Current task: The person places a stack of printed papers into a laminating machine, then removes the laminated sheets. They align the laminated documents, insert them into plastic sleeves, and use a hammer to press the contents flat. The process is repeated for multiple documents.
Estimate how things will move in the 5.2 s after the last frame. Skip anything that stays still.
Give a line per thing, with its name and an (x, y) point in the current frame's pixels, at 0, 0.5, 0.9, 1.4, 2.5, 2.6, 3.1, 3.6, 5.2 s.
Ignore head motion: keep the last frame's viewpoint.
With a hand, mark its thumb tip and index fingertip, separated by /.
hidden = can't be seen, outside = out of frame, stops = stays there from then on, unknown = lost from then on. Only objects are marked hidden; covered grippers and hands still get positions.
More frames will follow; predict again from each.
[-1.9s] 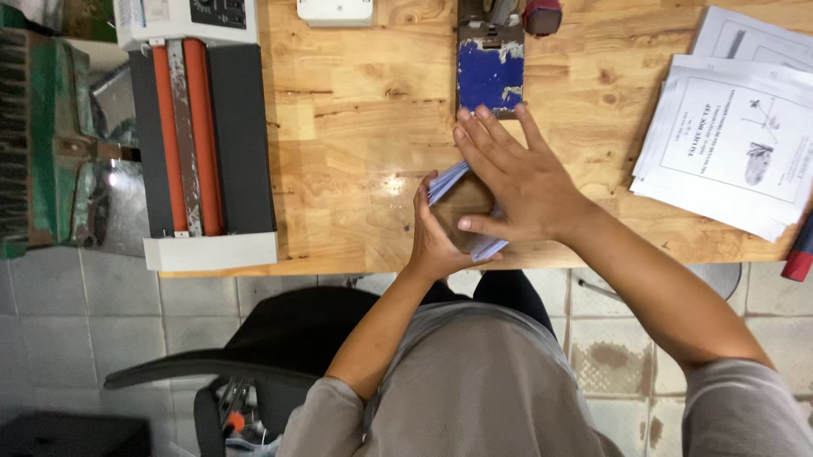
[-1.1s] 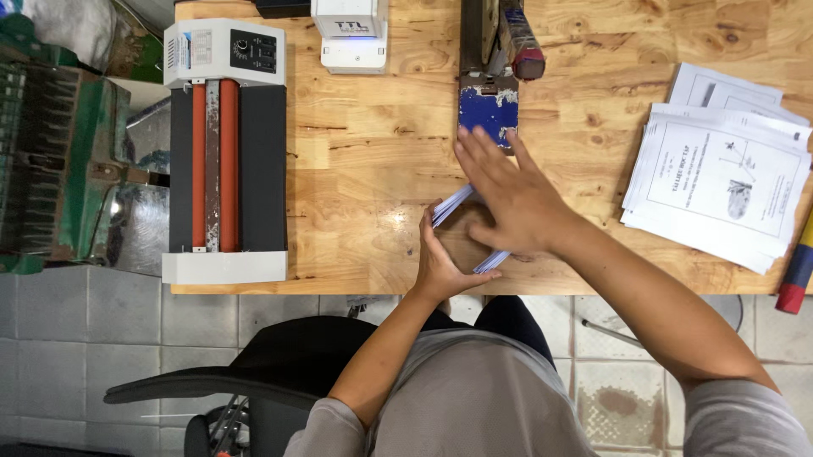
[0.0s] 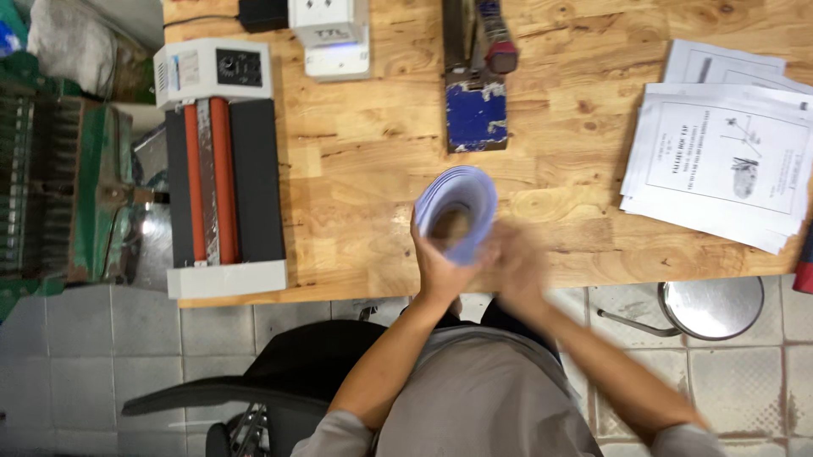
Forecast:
stack of printed papers: (460, 203) (455, 211) (476, 222) (482, 192) (416, 206) (431, 184) (429, 193) (483, 180) (436, 186)
left hand: (500, 256)/(417, 206) (495, 247)/(404, 199) (501, 245)/(413, 207) (410, 202)/(396, 192) (476, 251)/(398, 190) (476, 251)/(398, 192) (476, 255)/(400, 198) (430, 197)/(418, 177) (512, 202)/(537, 161)
right hand: (505, 238)/(494, 210) (389, 259)/(342, 127) (447, 210)/(413, 139) (555, 201)/(561, 186) (419, 245)/(393, 168) (422, 238)/(399, 155) (437, 198)/(400, 144) (510, 189)/(523, 166) (495, 211)/(493, 195)

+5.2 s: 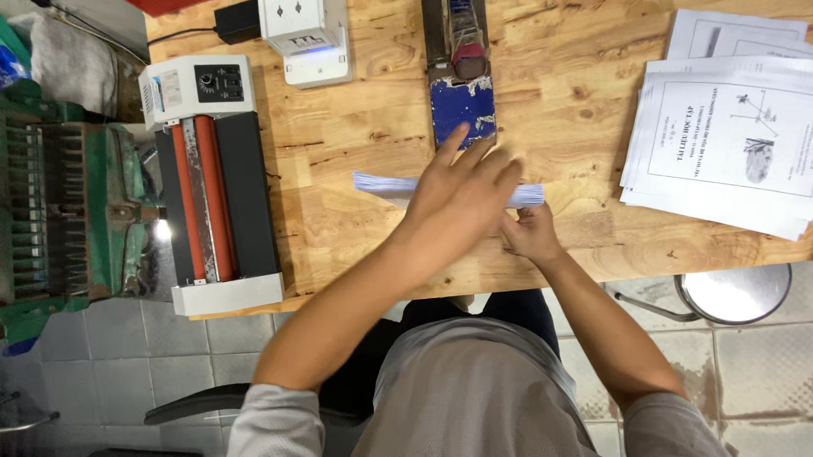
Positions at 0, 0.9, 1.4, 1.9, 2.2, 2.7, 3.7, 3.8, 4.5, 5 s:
stack of printed papers: (426, 192) (492, 245) (496, 238) (499, 236) (489, 244) (491, 246) (481, 250) (481, 254) (479, 212) (472, 204)
clear plastic cover sheet: hidden hidden hidden hidden (506, 214) (490, 243) (481, 248) (481, 256) (480, 217) hidden
left hand: (499, 209)/(522, 166) (438, 224)/(437, 219) (442, 231)/(441, 228) (442, 227)/(437, 219) (424, 226)/(422, 215) (428, 245)/(426, 232) (424, 236)/(389, 206) (416, 240)/(388, 209) (417, 240)/(399, 222) (470, 288)/(401, 240)

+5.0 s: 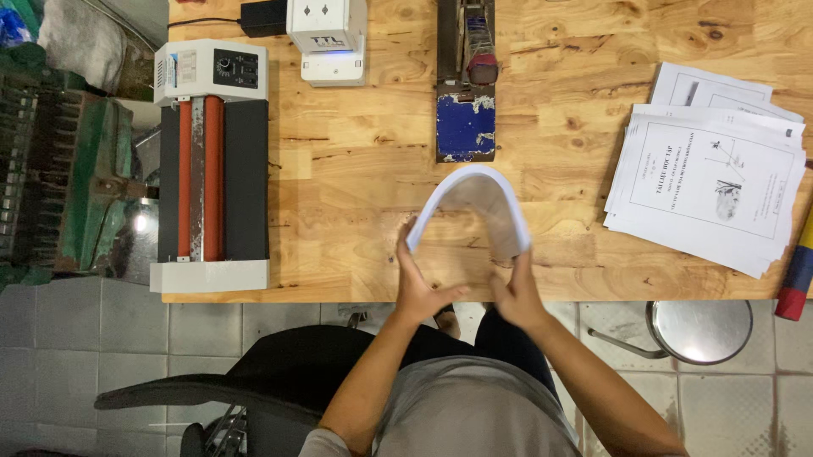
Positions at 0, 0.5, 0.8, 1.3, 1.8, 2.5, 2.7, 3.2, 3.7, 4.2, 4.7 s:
stack of printed papers: (473, 190) (430, 234) (441, 223) (472, 219) (456, 224) (469, 207) (471, 203) (454, 208) (449, 206) (450, 205) (445, 213)
left hand: (463, 272)/(400, 218) (482, 278)/(413, 214) (479, 284)/(410, 214) (430, 237)/(420, 222) (489, 266)/(495, 203) (389, 210)/(387, 200) (401, 222)/(390, 199) (400, 223)/(389, 209) (389, 221)/(383, 210) (394, 222)/(378, 206) (386, 228)/(382, 213)
right hand: (501, 260)/(517, 223) (437, 267)/(418, 189) (456, 224)/(429, 180) (497, 235)/(502, 217) (486, 238)/(482, 227) (545, 220)/(549, 207) (538, 216)/(544, 195) (537, 215)/(559, 185) (529, 218)/(541, 193) stops

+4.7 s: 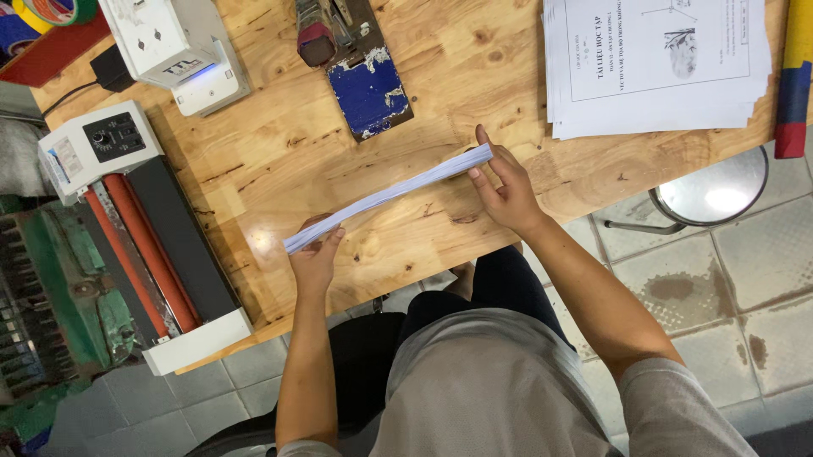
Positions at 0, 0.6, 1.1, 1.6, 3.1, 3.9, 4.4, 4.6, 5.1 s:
stack of printed papers: (389, 194) (383, 191) (387, 198) (384, 197) (378, 139) (379, 130) (421, 119) (428, 102) (427, 101)
clear plastic cover sheet: hidden hidden hidden hidden (359, 125) (361, 117) (407, 103) (419, 83) (426, 80)
left hand: (341, 229)/(330, 216) (331, 229)/(323, 216) (334, 229)/(328, 223) (334, 231)/(326, 222) (308, 134)/(313, 140) (314, 132)/(318, 141) (349, 124)/(347, 128) (364, 99)/(338, 102) (413, 16)/(399, 28)
right hand: (471, 169)/(479, 129) (463, 168)/(468, 127) (460, 166)/(465, 124) (463, 169)/(467, 128) (435, 69)/(434, 79) outside (455, 53)/(452, 54) (466, 32)/(462, 35) (463, 31)/(458, 35)

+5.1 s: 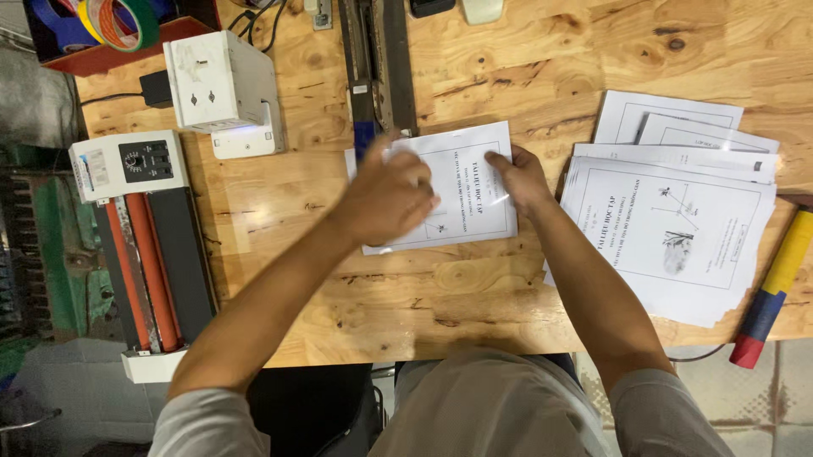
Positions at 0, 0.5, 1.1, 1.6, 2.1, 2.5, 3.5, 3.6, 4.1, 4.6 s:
stack of printed papers: (438, 187) (447, 198) (691, 216) stops
stack of printed papers: (667, 232) (667, 232) (667, 232) (666, 232) (504, 286) (476, 313) (424, 319) (413, 329) (412, 302) (422, 287)
clear plastic cover sheet: (438, 187) (451, 200) hidden hidden hidden hidden hidden hidden hidden hidden
left hand: (427, 196)/(412, 195) (450, 345)/(445, 343) (539, 234)/(525, 217) (618, 247)/(606, 229) (470, 336)/(475, 326) (455, 380)/(457, 366) (363, 362)/(349, 342) (366, 356)/(338, 337) (349, 330)/(322, 318) (353, 311)/(332, 286)
right hand: (485, 156)/(482, 152) (506, 170)/(504, 164) (732, 178)/(786, 138) (704, 229)/(768, 216) (539, 378)/(516, 363) (534, 396)/(524, 376) (490, 343)/(497, 330) (486, 358)/(497, 350) (482, 337)/(501, 324) (489, 311)/(507, 295)

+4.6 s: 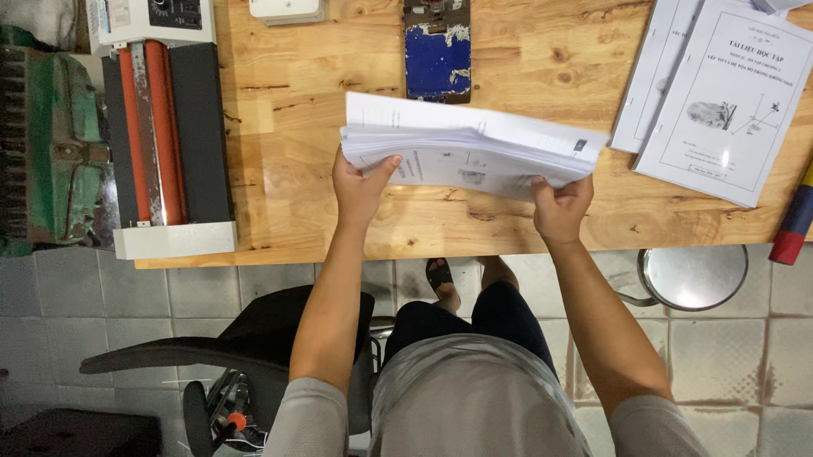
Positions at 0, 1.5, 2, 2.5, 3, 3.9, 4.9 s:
stack of printed papers: (470, 147) (468, 152) (424, 179) (398, 182) (422, 186) (444, 229) (408, 198)
left hand: (398, 165)/(375, 141) (449, 238)/(387, 182) (471, 240)/(386, 183) (474, 241)/(381, 184) (474, 245)/(385, 187) (443, 228)/(373, 193) (453, 223)/(372, 184)
right hand: (536, 181)/(557, 159) (496, 221)/(521, 192) (442, 218)/(424, 139) (420, 228)/(397, 144) (428, 197)/(401, 137) (478, 232)/(504, 191) (463, 221)/(446, 188)

